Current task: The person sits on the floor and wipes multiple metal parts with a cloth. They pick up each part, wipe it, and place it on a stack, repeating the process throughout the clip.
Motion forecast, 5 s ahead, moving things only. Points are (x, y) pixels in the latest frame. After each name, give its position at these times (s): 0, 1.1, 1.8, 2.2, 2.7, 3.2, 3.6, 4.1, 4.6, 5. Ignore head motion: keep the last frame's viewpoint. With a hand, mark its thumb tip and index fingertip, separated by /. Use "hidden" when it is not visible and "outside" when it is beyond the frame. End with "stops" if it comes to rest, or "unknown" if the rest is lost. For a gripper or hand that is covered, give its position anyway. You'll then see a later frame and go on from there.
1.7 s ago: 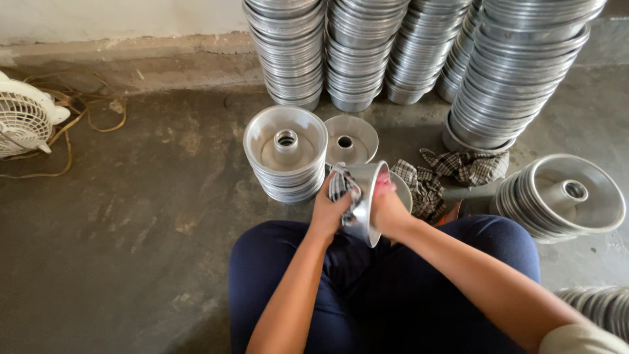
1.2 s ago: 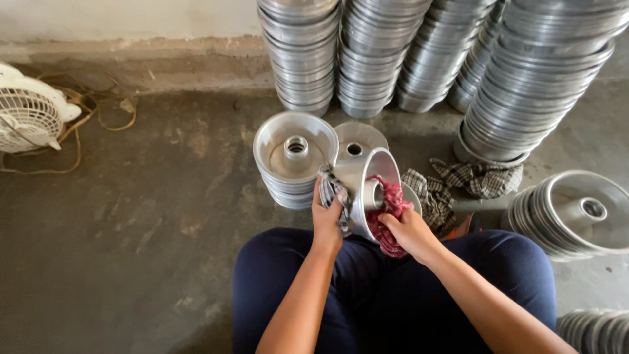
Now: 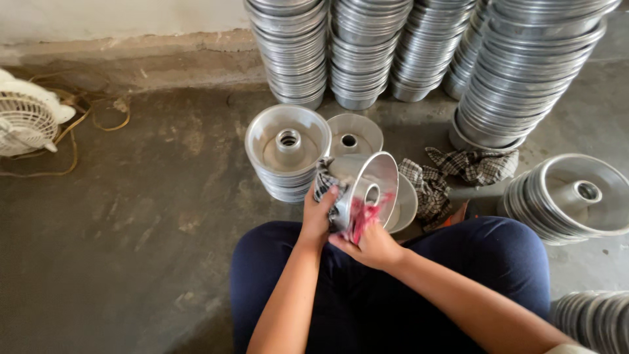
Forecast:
red cloth: (365, 216) (364, 209) (380, 199) (386, 195) (383, 194) (390, 175) (363, 227) (427, 177) (482, 193) (588, 228)
black-and-white checkered cloth: (327, 184) (328, 183) (351, 188) (354, 188) (350, 185) (331, 178) (323, 181) (297, 170) (341, 192) (347, 195)
aluminum tube cake pan: (363, 195) (361, 188) (372, 185) (374, 183) (372, 182) (363, 201) (356, 188) (345, 176) (446, 142) (617, 175)
left hand: (339, 187)/(338, 176) (339, 186)/(332, 172) (365, 200)/(346, 170) (363, 197)/(350, 172) (361, 197)/(349, 171) (339, 184)/(339, 176) (340, 189)/(337, 178) (298, 176)/(313, 166) (318, 178)/(335, 171) (324, 179)/(344, 174)
right hand: (334, 232)/(338, 214) (344, 215)/(345, 211) (372, 177)/(372, 182) (374, 173)/(371, 180) (370, 179)/(364, 185) (374, 197)/(368, 184) (354, 210)/(353, 225) (444, 154)/(434, 153) (480, 175)/(484, 170) (612, 212)/(613, 208)

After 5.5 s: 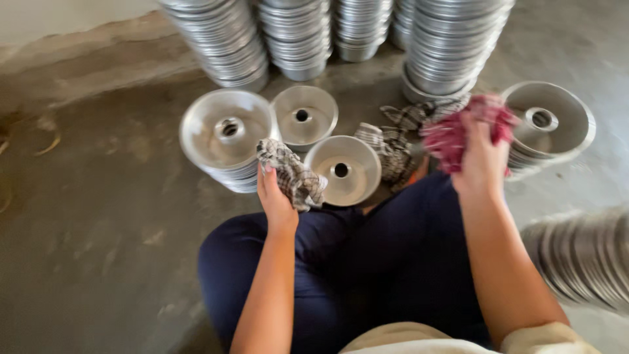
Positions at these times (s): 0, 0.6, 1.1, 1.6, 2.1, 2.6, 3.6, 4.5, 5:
red cloth: (462, 133) (277, 108) (276, 119) (276, 114) (263, 102) (259, 97) (207, 179) (225, 119) (249, 101)
black-and-white checkered cloth: (292, 175) (202, 179) (194, 182) (198, 176) (192, 171) (193, 171) (221, 186) (202, 178) (189, 126)
aluminum tube cake pan: (229, 129) (231, 129) (233, 140) (237, 138) (236, 138) (234, 137) (239, 128) (236, 130) (241, 135)
left hand: (266, 167)/(270, 153) (196, 154)/(182, 166) (204, 165)/(192, 177) (208, 167)/(198, 176) (210, 166)/(192, 172) (212, 169)/(181, 165) (223, 170)/(211, 159) (207, 166)/(200, 161) (202, 131)/(186, 127)
right hand: (469, 115)/(478, 110) (267, 123)/(279, 108) (271, 126)/(288, 119) (275, 127)/(290, 111) (268, 119)/(280, 105) (263, 111)/(274, 96) (239, 180)/(236, 164) (250, 128)/(249, 106) (273, 106)/(272, 88)

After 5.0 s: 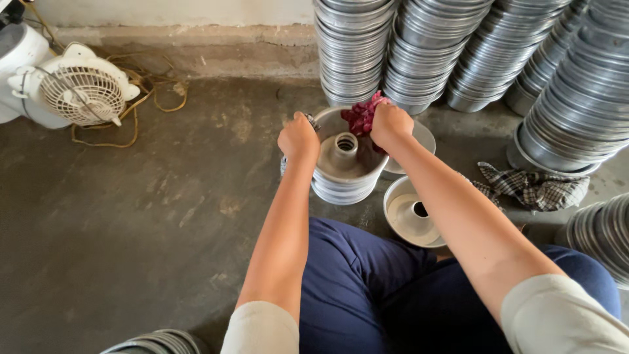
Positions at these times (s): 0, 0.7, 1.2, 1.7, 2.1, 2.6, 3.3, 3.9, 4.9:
red cloth: (364, 116) (360, 112) (381, 110) (394, 123) (434, 144) (515, 170) (487, 192) (502, 198) (502, 198)
black-and-white checkered cloth: (309, 123) (311, 121) (303, 178) (297, 174) (328, 190) (377, 219) (373, 217) stops
aluminum tube cake pan: (345, 144) (346, 143) (341, 142) (349, 133) (394, 164) (484, 165) (472, 174) (472, 172) (510, 171)
aluminum tube cake pan: hidden hidden hidden hidden hidden (418, 159) (390, 182) (401, 187) (343, 141)
aluminum tube cake pan: hidden hidden hidden hidden hidden (434, 159) (413, 183) (427, 187) (457, 180)
left hand: (314, 130)/(303, 123) (317, 127)/(305, 121) (306, 137)/(295, 134) (309, 120)/(283, 115) (344, 153)/(317, 138) (385, 189)/(372, 183) (394, 181)/(383, 163) (410, 183)/(384, 164) (309, 150)/(298, 146)
right hand: (382, 126)/(386, 110) (380, 119)/(383, 105) (381, 122)/(396, 114) (387, 121)/(393, 118) (421, 142)/(421, 124) (492, 171)/(492, 163) (468, 192)/(490, 189) (425, 189)/(438, 194) (468, 193)/(485, 181)

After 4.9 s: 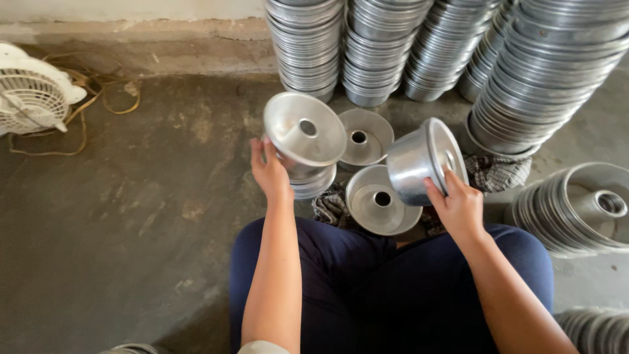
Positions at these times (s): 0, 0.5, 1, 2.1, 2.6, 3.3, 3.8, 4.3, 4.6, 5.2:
red cloth: (445, 186) (445, 186) (445, 186) (445, 186) (445, 186) (448, 181) outside (438, 174) (423, 199) (392, 192)
aluminum tube cake pan: (445, 160) (416, 157) (501, 133) (437, 141) (438, 123) stops
aluminum tube cake pan: (304, 133) (294, 144) (294, 144) hidden hidden hidden hidden hidden hidden hidden
aluminum tube cake pan: (416, 167) (382, 168) (343, 142) (304, 137) stops
aluminum tube cake pan: hidden hidden (465, 141) (384, 187) (371, 175) (387, 168) (377, 167) (371, 183) (378, 186) (383, 179)
left hand: (268, 144)/(258, 140) (378, 177)/(361, 157) (302, 151)/(309, 143) (340, 172)/(352, 175) (356, 172)/(343, 151) (398, 179)/(393, 137) (378, 163)/(367, 134) (367, 175)/(359, 151) (372, 179)/(363, 152) (357, 168)/(352, 149)
right hand: (425, 179)/(441, 167) (408, 183)/(412, 193) (483, 158)/(484, 170) (454, 165)/(461, 172) (425, 153)/(422, 143) (438, 192)/(441, 183) (479, 136)/(472, 124) (360, 183)/(354, 173) (381, 173)/(367, 185) (354, 215)/(356, 204)

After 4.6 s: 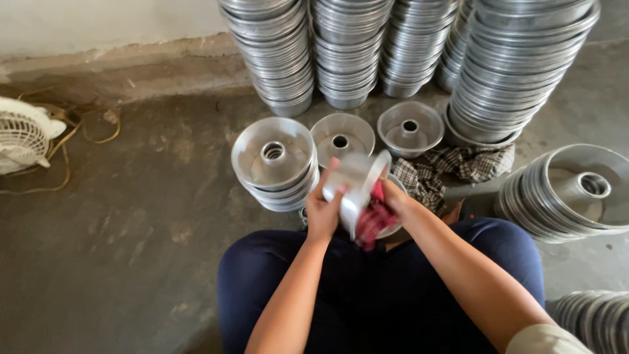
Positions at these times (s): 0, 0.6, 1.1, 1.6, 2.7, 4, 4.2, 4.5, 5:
red cloth: (374, 216) (348, 208) (391, 160) (359, 160) (370, 197) (357, 196) (365, 178) (404, 214) (556, 198)
aluminum tube cake pan: (356, 192) (358, 185) (385, 222) (350, 193) (352, 174) (346, 187) (348, 184) (363, 186) (603, 135)
left hand: (349, 186)/(337, 160) (332, 177)/(326, 157) (362, 193)/(356, 190) (374, 196)/(372, 197) (351, 187)/(353, 177) (327, 189)/(341, 177) (370, 196)/(369, 186) (383, 226)/(388, 206) (386, 208)/(386, 185)
right hand: (361, 176)/(350, 190) (335, 224)/(337, 211) (392, 172)/(398, 163) (381, 160)/(389, 142) (388, 173)/(378, 173) (376, 188)/(377, 174) (371, 185)/(368, 169) (404, 184)/(412, 177) (606, 180)/(612, 175)

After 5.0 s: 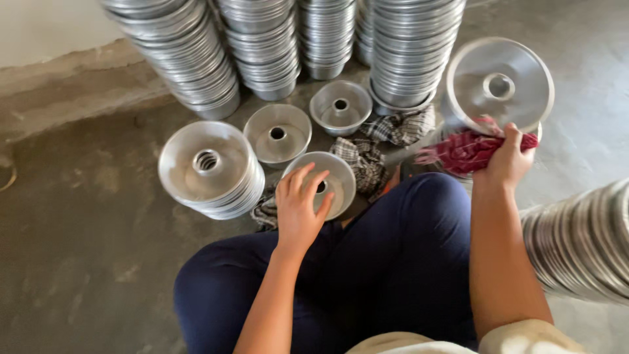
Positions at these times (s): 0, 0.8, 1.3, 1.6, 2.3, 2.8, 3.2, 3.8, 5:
red cloth: (472, 151) (295, 175) (275, 167) (331, 143) (344, 157) (357, 156) (327, 145) (335, 195) (359, 152)
aluminum tube cake pan: (205, 161) (205, 161) (201, 154) (269, 143) (301, 158) (294, 152) (300, 171) (305, 177) (311, 184)
aluminum tube cake pan: (499, 88) (498, 127) stops
left hand: (331, 194)/(325, 172) (183, 184)/(161, 173) (173, 184)/(160, 183) (258, 178)/(246, 176) (289, 184)/(282, 178) (279, 175)/(259, 157) (315, 194)/(280, 164) (321, 201)/(282, 161) (310, 191)/(286, 160)
right hand: (511, 127)/(515, 121) (272, 151)/(276, 137) (253, 152)/(269, 147) (320, 139)/(319, 122) (341, 157)/(339, 149) (366, 119)/(365, 117) (308, 174)/(298, 150) (311, 161)/(306, 167) (328, 188)/(318, 162)

